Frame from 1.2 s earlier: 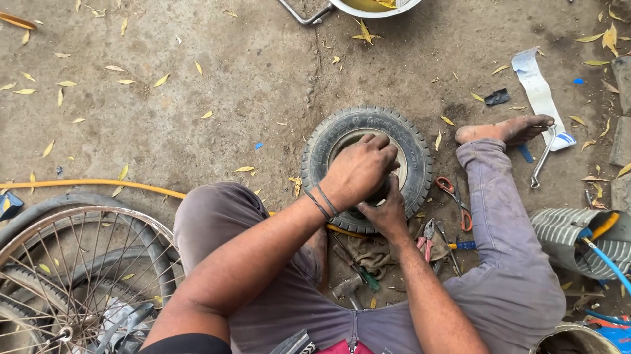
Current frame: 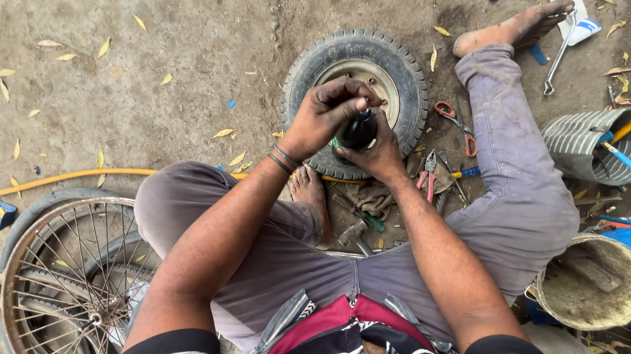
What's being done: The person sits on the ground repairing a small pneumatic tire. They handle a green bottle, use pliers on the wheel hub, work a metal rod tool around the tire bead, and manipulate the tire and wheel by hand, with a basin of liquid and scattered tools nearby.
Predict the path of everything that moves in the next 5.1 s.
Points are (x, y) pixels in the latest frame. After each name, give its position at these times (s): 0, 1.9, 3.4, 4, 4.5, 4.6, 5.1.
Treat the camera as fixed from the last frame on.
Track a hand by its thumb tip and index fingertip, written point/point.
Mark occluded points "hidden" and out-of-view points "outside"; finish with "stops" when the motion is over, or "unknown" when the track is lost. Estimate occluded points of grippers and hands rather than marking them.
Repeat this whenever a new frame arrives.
green bottle: (356, 133) (201, 107) (215, 87) stops
metal T-handle wrench: hidden hidden (518, 212) outside (590, 185) (508, 162) (435, 119)
left hand: (366, 105)/(371, 100) (180, 72)/(159, 80) (400, 198)/(390, 199) (379, 199)/(378, 189) (413, 106)/(390, 94) (395, 85)/(395, 78) (372, 74)/(378, 60)
right hand: (338, 150)/(364, 112) (509, 120)/(532, 110) (506, 216)/(529, 218) outside (562, 169)/(582, 189) (493, 147)/(511, 171) (420, 114)/(443, 131)

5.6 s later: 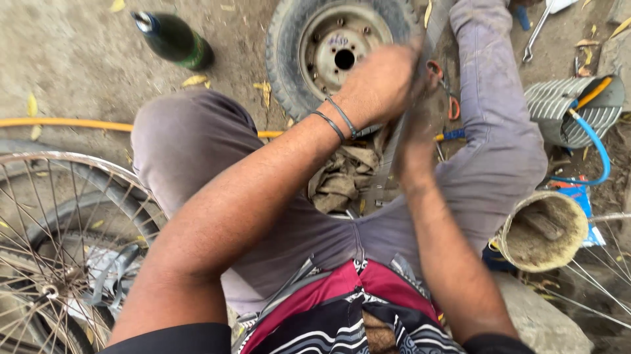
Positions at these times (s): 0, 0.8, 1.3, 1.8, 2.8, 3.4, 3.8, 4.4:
metal T-handle wrench: (412, 103) (401, 49) (419, 66) (394, 65) (397, 72) (369, 58) (415, 43) (401, 98)
left hand: (428, 71)/(412, 55) (399, 73)/(427, 63) (426, 83)/(451, 51) (403, 40)/outside (419, 95)/(410, 82) (408, 90)/(422, 80) (422, 49)/(429, 24) (423, 49)/outside
right hand: (421, 106)/(412, 94) (352, 133)/(357, 129) (365, 129)/(365, 124) (357, 129)/(359, 128) (398, 97)/(388, 93) (464, 84)/(470, 80) (442, 104)/(449, 99) (441, 140)/(440, 143)

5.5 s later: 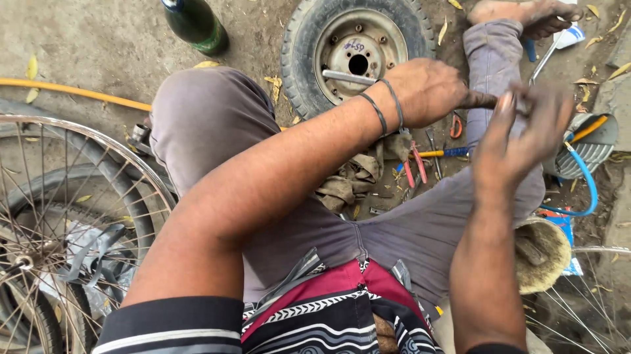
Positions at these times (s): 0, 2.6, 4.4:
metal T-handle wrench: (414, 89) hidden (413, 75)
right hand: (496, 108)/(499, 111) (412, 148)/(417, 154) (408, 44)/(416, 21)

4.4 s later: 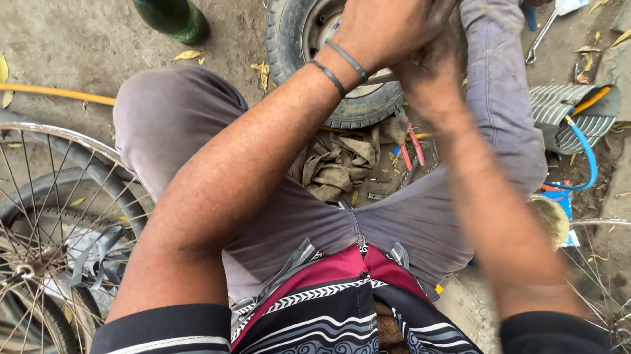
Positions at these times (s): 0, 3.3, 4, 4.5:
metal T-handle wrench: (399, 75) hidden (430, 45) (431, 46)
right hand: (392, 44)/(400, 17) (415, 86)/(417, 70) (430, 76)/(474, 51) (346, 134)/(352, 126)

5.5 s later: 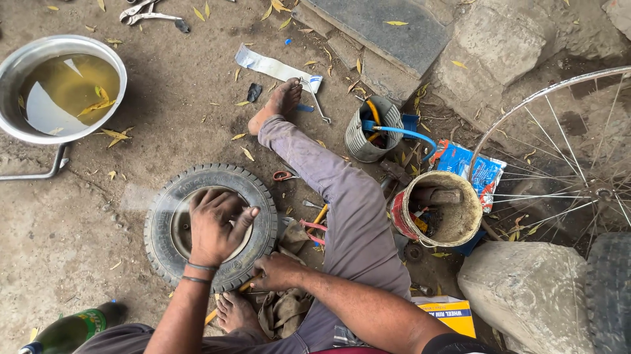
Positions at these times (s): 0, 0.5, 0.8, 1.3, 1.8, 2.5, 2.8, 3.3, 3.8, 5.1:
metal T-handle wrench: (197, 205) (219, 201) (221, 199) (217, 222) (220, 210) (226, 205) (229, 219) (215, 206) (241, 205) (218, 206)
left hand: (245, 206)/(241, 199) (240, 205)/(231, 195) (234, 202)/(225, 178) (228, 202)/(212, 183) (234, 198)/(204, 178) (239, 202)/(240, 190) (251, 201)/(232, 188) (255, 207)/(238, 198) (268, 211)/(250, 204) (240, 203)/(223, 176)

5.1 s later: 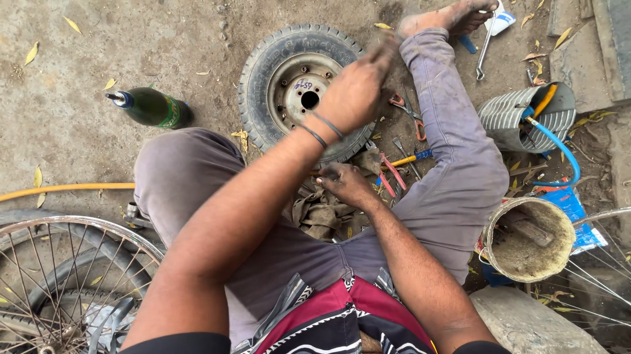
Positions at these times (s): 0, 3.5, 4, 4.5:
right hand: (319, 182)/(323, 174) (371, 158)/(366, 161) (342, 180)/(345, 174) (337, 179)/(342, 173)

